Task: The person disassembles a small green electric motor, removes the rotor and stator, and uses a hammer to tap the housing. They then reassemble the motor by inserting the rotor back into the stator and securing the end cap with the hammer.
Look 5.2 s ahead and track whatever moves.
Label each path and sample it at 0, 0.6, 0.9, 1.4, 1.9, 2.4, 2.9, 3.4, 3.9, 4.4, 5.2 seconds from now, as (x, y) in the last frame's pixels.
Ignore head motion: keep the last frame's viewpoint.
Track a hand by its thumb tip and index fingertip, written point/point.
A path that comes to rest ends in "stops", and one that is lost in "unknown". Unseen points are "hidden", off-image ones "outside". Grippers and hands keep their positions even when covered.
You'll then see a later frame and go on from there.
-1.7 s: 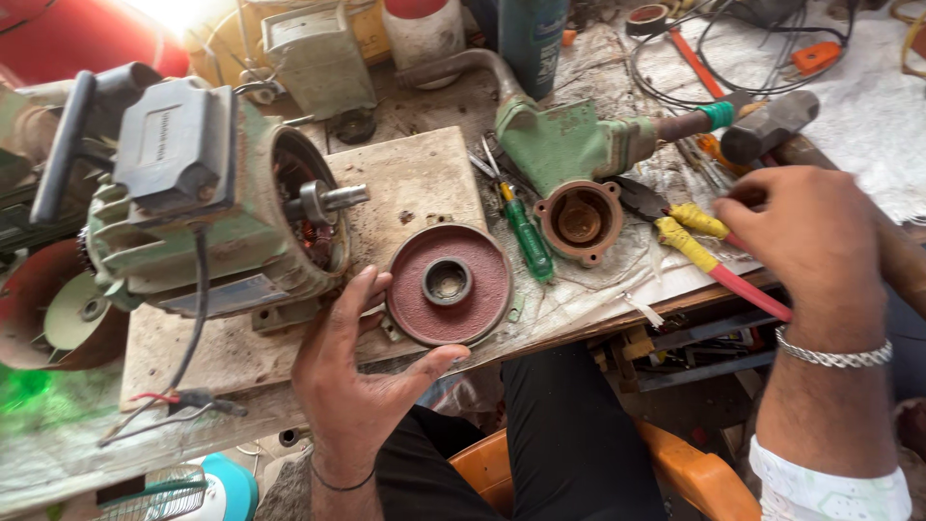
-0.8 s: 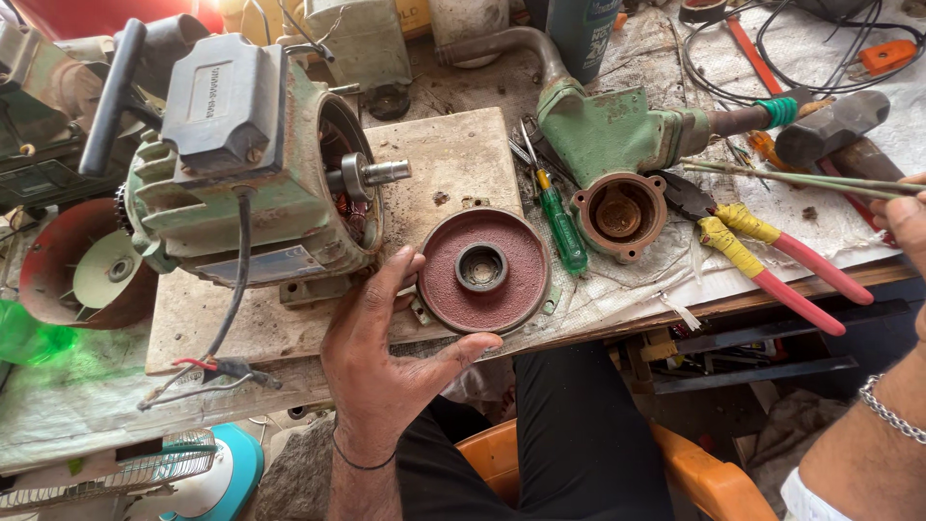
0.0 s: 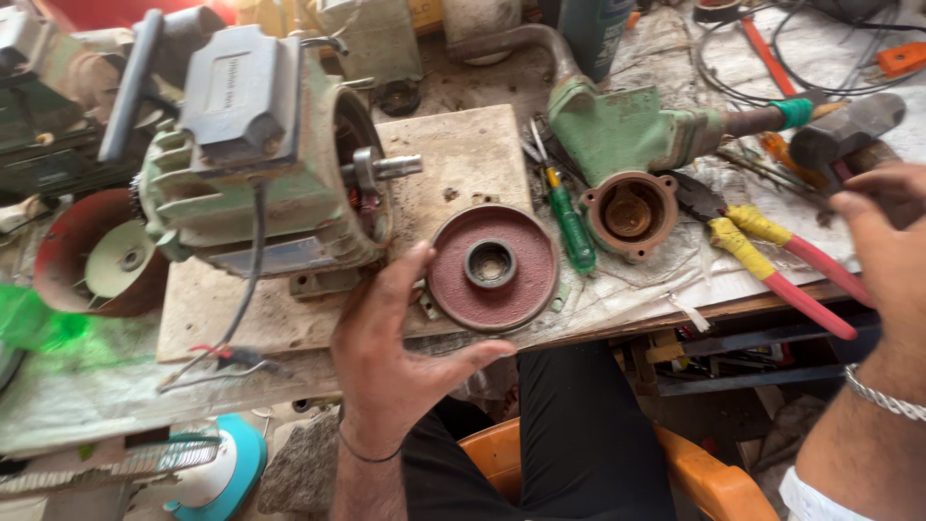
round green motor end cap with red inner face: (492, 266) (489, 262) (494, 260) (493, 269) (498, 261) (548, 227) (550, 212) (491, 162) (467, 164) (521, 214) (500, 254)
left hand: (507, 344)/(433, 252) (485, 327)/(411, 261) (488, 324)/(397, 271) (477, 326)/(432, 287) (487, 318)/(425, 283) (565, 274)/(498, 236) (546, 243)/(491, 212) (496, 196)/(454, 165) (459, 182)/(430, 159) (460, 219)/(478, 214) (439, 273)/(458, 266)
right hand: (844, 203)/(854, 198) (555, 311)/(570, 253) (564, 300)/(574, 259) (565, 335)/(579, 258) (532, 354)/(593, 235) (546, 313)/(643, 185) (541, 311)/(638, 182) (531, 320)/(598, 184) (523, 321)/(578, 196) (594, 269)/(601, 248) (586, 272)/(581, 270)

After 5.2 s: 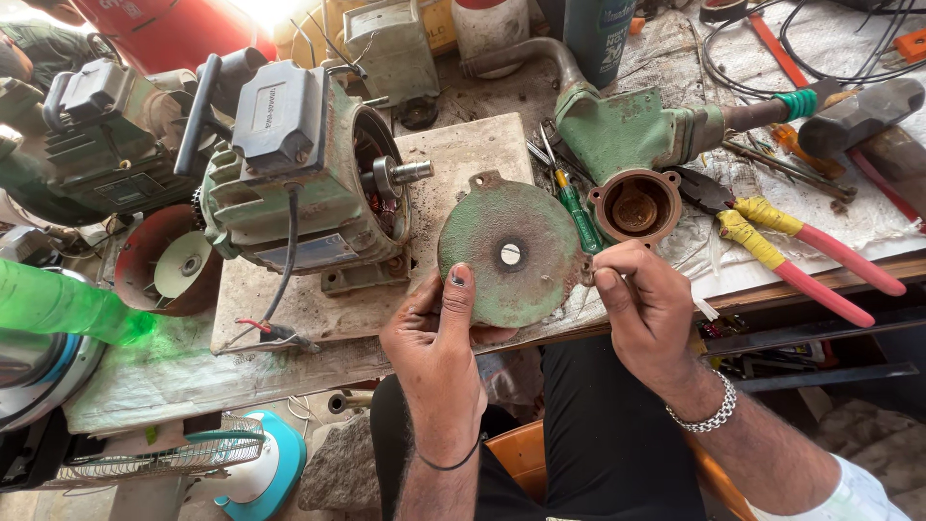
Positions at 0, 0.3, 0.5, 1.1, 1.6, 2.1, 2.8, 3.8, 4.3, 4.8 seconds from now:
round green motor end cap with red inner face: (511, 253) (507, 252) (508, 252) (517, 253) (508, 249) (511, 251) (459, 178) (546, 147) (577, 182) (539, 212)
left hand: (455, 273)/(474, 268) (452, 273)/(471, 269) (456, 272)/(475, 268) (470, 278)/(471, 253) (463, 277)/(465, 255) (472, 278)/(462, 253) (493, 228)/(403, 170) (394, 77)/(346, 64) (412, 53)/(364, 62) (406, 52)/(358, 62)
right hand: (600, 271)/(596, 269) (593, 275)/(591, 270) (596, 284)/(595, 270) (604, 259)/(591, 265) (576, 279)/(581, 250) (579, 283)/(579, 271) (441, 256)/(446, 86) (537, 233)/(539, 69) (565, 260)/(606, 133) (511, 256)/(512, 190)

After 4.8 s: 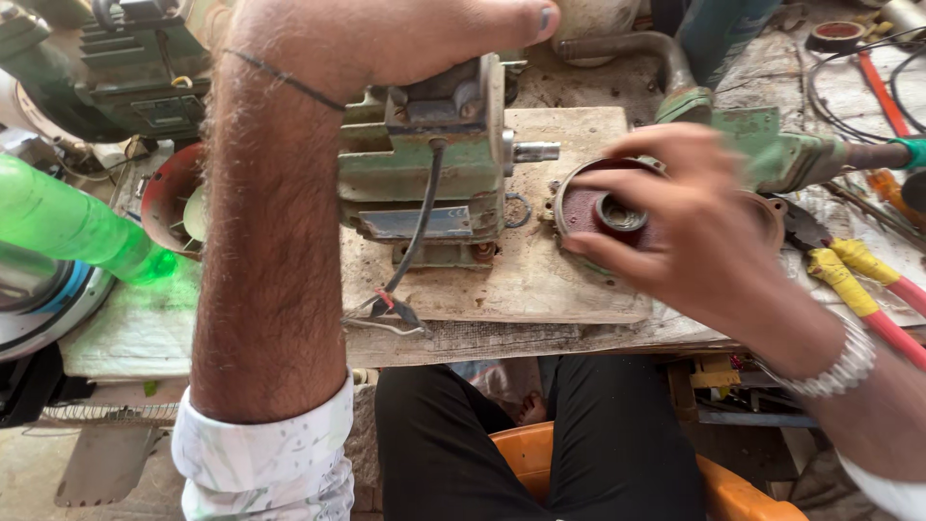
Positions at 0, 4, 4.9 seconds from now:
round green motor end cap with red inner face: (615, 214) (618, 214) (565, 204)
right hand: (576, 255)/(589, 187) (641, 292)/(659, 163) (571, 280)/(603, 145)

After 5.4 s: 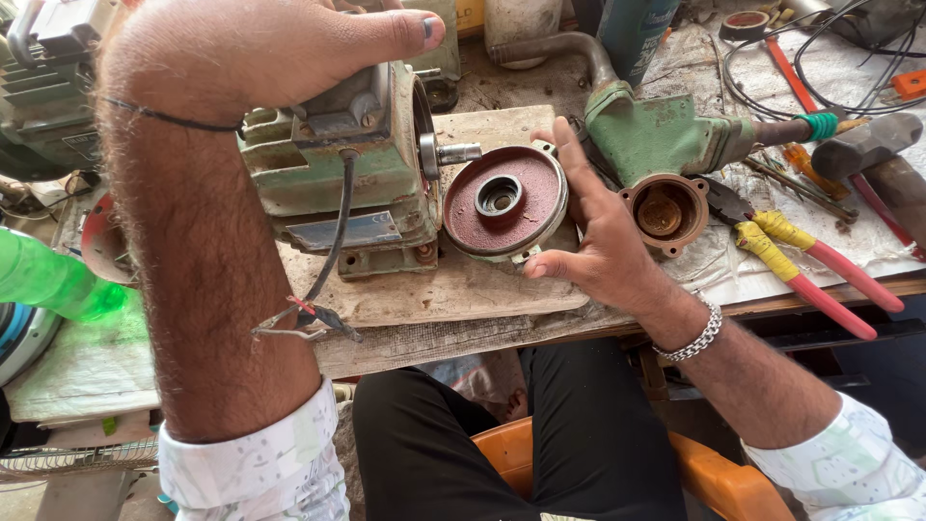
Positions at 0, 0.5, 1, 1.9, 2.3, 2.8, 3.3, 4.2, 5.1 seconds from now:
round green motor end cap with red inner face: (505, 201) (504, 191) (500, 174) (485, 154) (465, 150) (450, 152) stops
left hand: (418, 36)/(358, 19) (422, 34)/(360, 15) (424, 42)/(355, 32) (430, 41)/(366, 26) (430, 39)/(368, 33) (432, 37)/(384, 32) (418, 57)/(374, 40) (428, 56)/(423, 43) (429, 61)/(389, 36)
right hand: (527, 276)/(560, 120) (543, 261)/(563, 118) (486, 254)/(522, 91) (462, 242)/(476, 58) (450, 238)/(456, 56) (458, 260)/(456, 55) (448, 250)/(448, 48) (440, 246)/(452, 59) (442, 244)/(450, 67)

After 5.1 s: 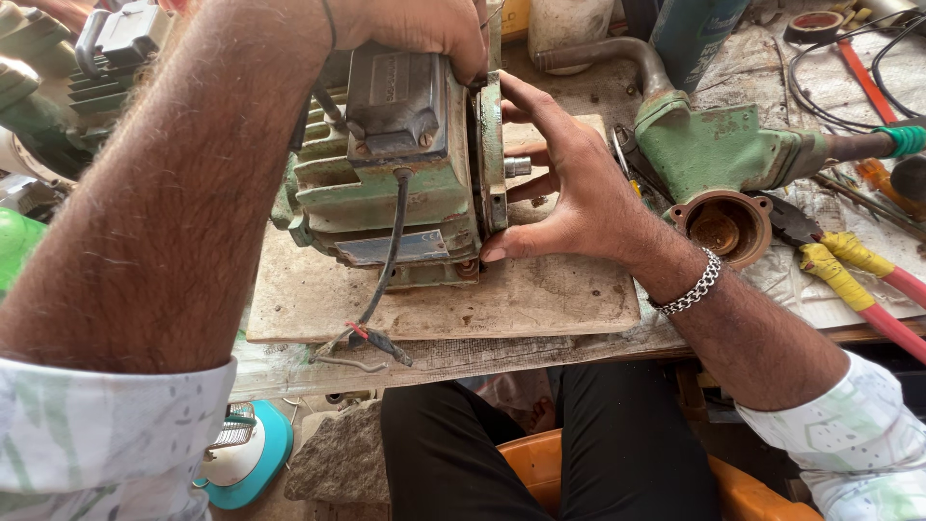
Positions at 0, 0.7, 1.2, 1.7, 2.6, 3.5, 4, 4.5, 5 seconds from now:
round green motor end cap with red inner face: (492, 159) (486, 168) (479, 164) (468, 167) (466, 167) (476, 166) (554, 164) (602, 165) (591, 175)
left hand: (476, 67)/(434, 41) (491, 93)/(425, 49) (490, 98)/(423, 47) (476, 84)/(466, 66) (442, 63)/(449, 53) (455, 86)/(442, 51) (508, 84)/(487, 59) (576, 87)/(551, 70) (589, 107)/(561, 90)
right hand: (483, 253)/(497, 73) (493, 263)/(491, 94) (490, 258)/(489, 86) (468, 256)/(478, 109) (470, 254)/(484, 87) (474, 251)/(498, 72) (532, 251)/(533, 80) (562, 253)/(573, 81) (585, 269)/(574, 102)

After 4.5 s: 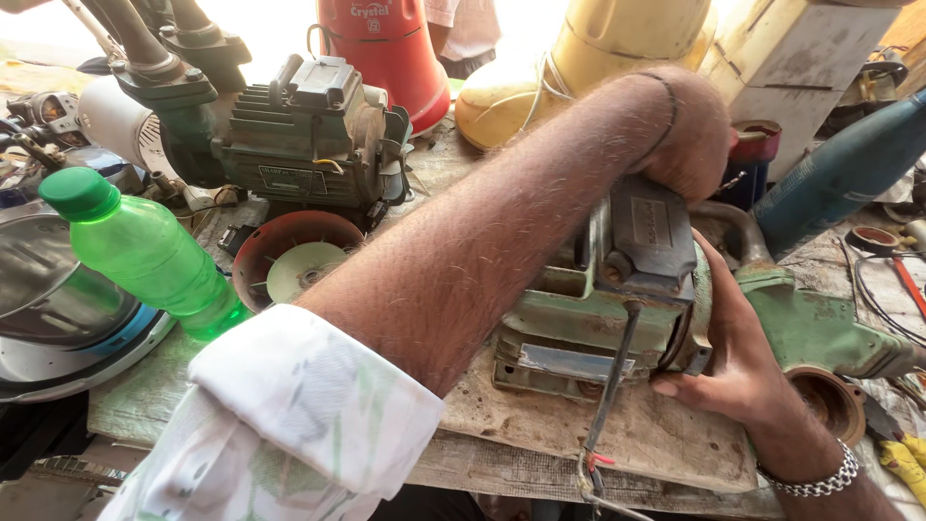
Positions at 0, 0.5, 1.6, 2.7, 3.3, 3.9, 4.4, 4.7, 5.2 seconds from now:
round green motor end cap with red inner face: (694, 307) (680, 312) (597, 285) stops
steel hammer with wooden handle: hidden hidden outside (688, 375) (655, 415) (668, 369) (661, 345) (707, 371) (762, 416)
left hand: (686, 235)/(655, 211) (702, 258)/(663, 231) (632, 244)/(611, 212) (622, 248)/(548, 152) (617, 244)/(543, 159) (628, 208)/(554, 144) (624, 241)/(546, 137) (621, 238)/(547, 141) (607, 222)/(541, 153)
right hand: (651, 380)/(680, 228) (674, 403)/(670, 243) outside (695, 350)/(667, 344) (674, 393)/(646, 394) (679, 374)/(641, 365) (675, 328)/(650, 331) (717, 353)/(687, 347) (759, 430)/(726, 381)

